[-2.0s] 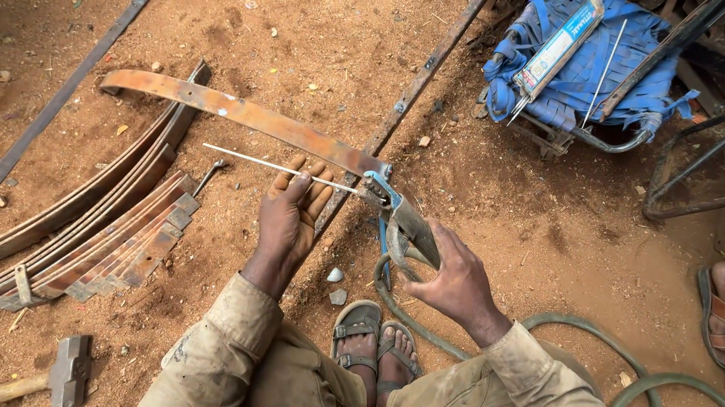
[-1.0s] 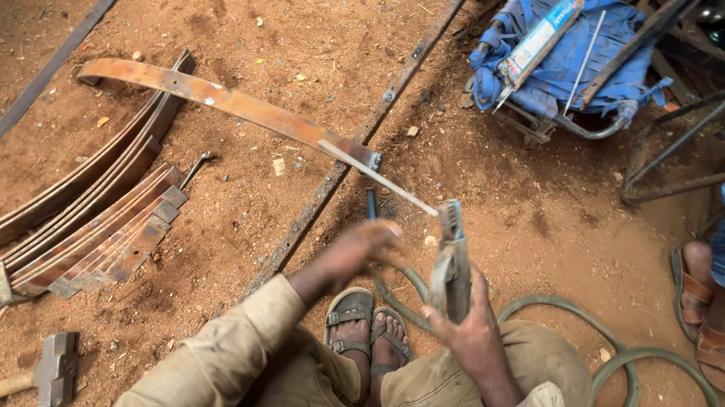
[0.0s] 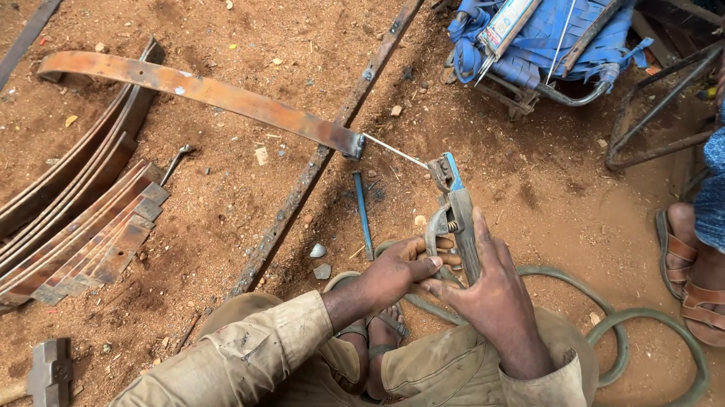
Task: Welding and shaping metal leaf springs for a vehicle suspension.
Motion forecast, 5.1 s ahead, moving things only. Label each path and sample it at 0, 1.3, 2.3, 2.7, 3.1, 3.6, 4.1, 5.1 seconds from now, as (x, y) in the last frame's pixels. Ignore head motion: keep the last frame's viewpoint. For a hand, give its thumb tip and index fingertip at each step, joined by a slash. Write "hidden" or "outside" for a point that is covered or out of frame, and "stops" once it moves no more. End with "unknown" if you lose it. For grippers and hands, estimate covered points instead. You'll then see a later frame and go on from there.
left hand: (437, 256)/(450, 246) (432, 269)/(447, 260) stops

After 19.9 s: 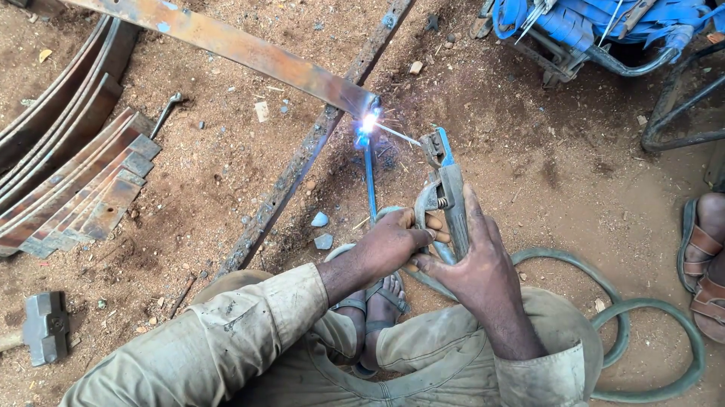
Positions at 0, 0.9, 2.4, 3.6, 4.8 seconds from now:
welding electrode holder with cable: (449, 189) (490, 185) (526, 198) stops
thin white welding rod: (399, 135) (423, 109) (497, 145) stops
blue metal chisel: (369, 180) (369, 180) (369, 177) (475, 118) (457, 134)
left hand: (430, 237)/(441, 230) (447, 248)/(454, 238) unknown
right hand: (417, 265)/(474, 184) (453, 259)/(521, 180) (368, 189)/(378, 199) (433, 99)/(436, 95) (430, 137)/(430, 131)

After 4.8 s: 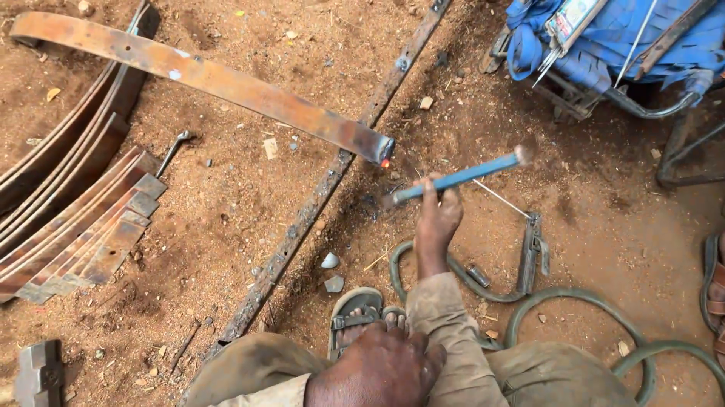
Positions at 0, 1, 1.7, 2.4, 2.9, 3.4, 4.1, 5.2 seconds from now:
blue metal chisel: (457, 177) (449, 191) (437, 188) (450, 201) (465, 192) (444, 186) (461, 198) (457, 179)
left hand: (419, 383)/(427, 353) (425, 384)/(433, 356) (425, 387)/(431, 355) (437, 376)/(424, 355) (428, 396)/(433, 369) (436, 392)/(436, 370) (435, 392)/(435, 368) (435, 398)/(436, 372)
right hand: (430, 183)/(430, 177) (415, 171)/(418, 166) (415, 175)/(418, 171) (416, 179)/(423, 174) (423, 169)/(431, 165) (416, 179)/(420, 173) (425, 174)/(427, 170) (423, 161)/(430, 159)

